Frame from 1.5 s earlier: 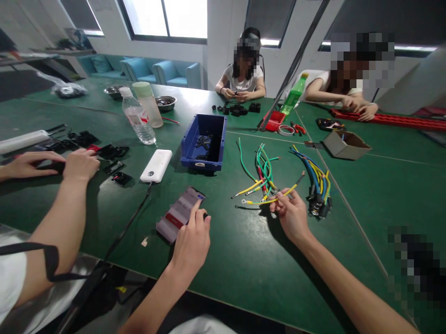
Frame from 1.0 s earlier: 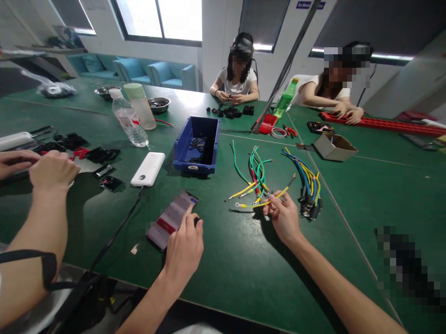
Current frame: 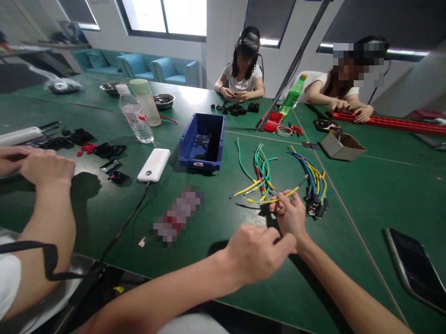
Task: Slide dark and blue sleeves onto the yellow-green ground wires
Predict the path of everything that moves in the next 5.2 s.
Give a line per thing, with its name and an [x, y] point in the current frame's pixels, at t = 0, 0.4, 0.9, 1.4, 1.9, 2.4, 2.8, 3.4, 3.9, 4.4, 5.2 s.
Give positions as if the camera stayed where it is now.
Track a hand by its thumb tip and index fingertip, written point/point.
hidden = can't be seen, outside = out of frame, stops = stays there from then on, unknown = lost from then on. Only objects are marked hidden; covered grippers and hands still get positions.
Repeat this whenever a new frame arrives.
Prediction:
dark sleeve: [223, 217] [239, 217] [261, 217] [244, 200] [243, 198] [242, 198] [244, 199] [241, 203] [224, 208] [250, 204] [243, 199]
left hand: [289, 246]/[283, 240] [278, 252]/[277, 243] [265, 221]/[263, 217] [250, 201]/[252, 202] [247, 200]/[249, 197] [247, 201]/[250, 197] [249, 202]/[251, 199] [242, 207]/[242, 206] [227, 211]/[227, 209] [253, 205]/[254, 205] [248, 201]/[249, 198]
right hand: [279, 194]/[284, 195] [283, 191]/[283, 191] [292, 189]/[290, 192] [287, 192]/[295, 189] [284, 192]/[290, 185] [280, 195]/[285, 186] [279, 194]/[283, 186] [279, 195]/[284, 187] [279, 195]/[284, 188] [284, 194]/[292, 189] [281, 194]/[287, 189]

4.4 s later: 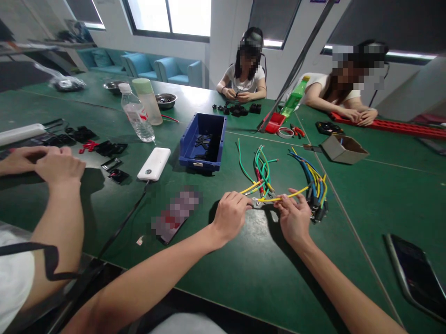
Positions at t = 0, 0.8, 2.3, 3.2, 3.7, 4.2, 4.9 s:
right hand: [284, 196]/[291, 191] [280, 196]/[287, 191] [276, 197]/[282, 190] stops

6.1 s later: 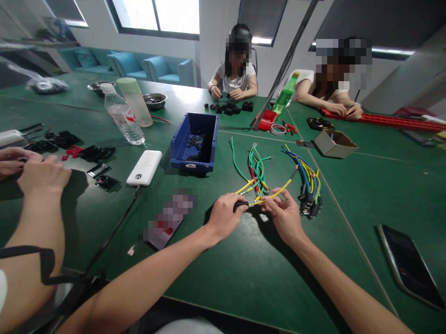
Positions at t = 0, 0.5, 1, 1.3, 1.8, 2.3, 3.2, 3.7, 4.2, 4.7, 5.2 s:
yellow-green ground wire with ring terminal: [275, 195] [275, 195] [277, 195] [277, 192] [278, 195] [278, 196] [278, 192] [275, 195] [275, 195] [273, 197] [288, 187]
dark sleeve: [241, 204] [244, 202] [247, 199] [250, 200] [253, 201] [251, 201] [253, 201] [251, 201] [250, 203] [252, 204] [268, 199]
left hand: [246, 208]/[248, 205] [249, 209]/[249, 198] [242, 203]/[246, 198] [245, 203]/[248, 199] [243, 205]/[248, 200] [242, 206]/[245, 201] [243, 205]/[246, 204] [241, 206]/[245, 205] [240, 209]/[244, 207] [240, 211]/[245, 208] [248, 218]/[255, 209]
right hand: [267, 199]/[273, 193] [270, 197]/[275, 191] [272, 197]/[277, 191] [271, 195]/[276, 190] [270, 198]/[274, 192] [271, 199]/[275, 193] [270, 197]/[276, 192] [269, 198]/[274, 192] [263, 202]/[271, 193] [265, 202]/[270, 190] [282, 194]/[286, 180]

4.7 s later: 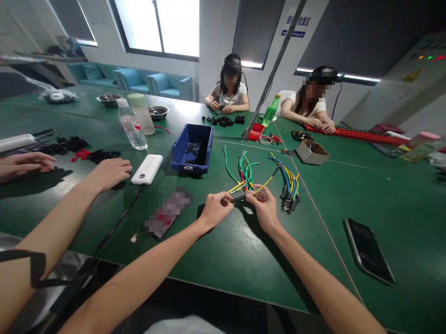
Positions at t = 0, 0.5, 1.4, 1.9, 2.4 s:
yellow-green ground wire with ring terminal: [255, 192] [267, 183] [302, 183] [294, 182] [292, 180]
dark sleeve: [239, 199] [251, 194] [292, 198] stops
left hand: [229, 204]/[233, 202] [235, 210]/[241, 203] [235, 213]/[240, 213] stops
right hand: [248, 195]/[254, 187] [262, 189]/[266, 179] [295, 189]/[299, 181] [293, 190]/[297, 184] [293, 186]/[296, 185]

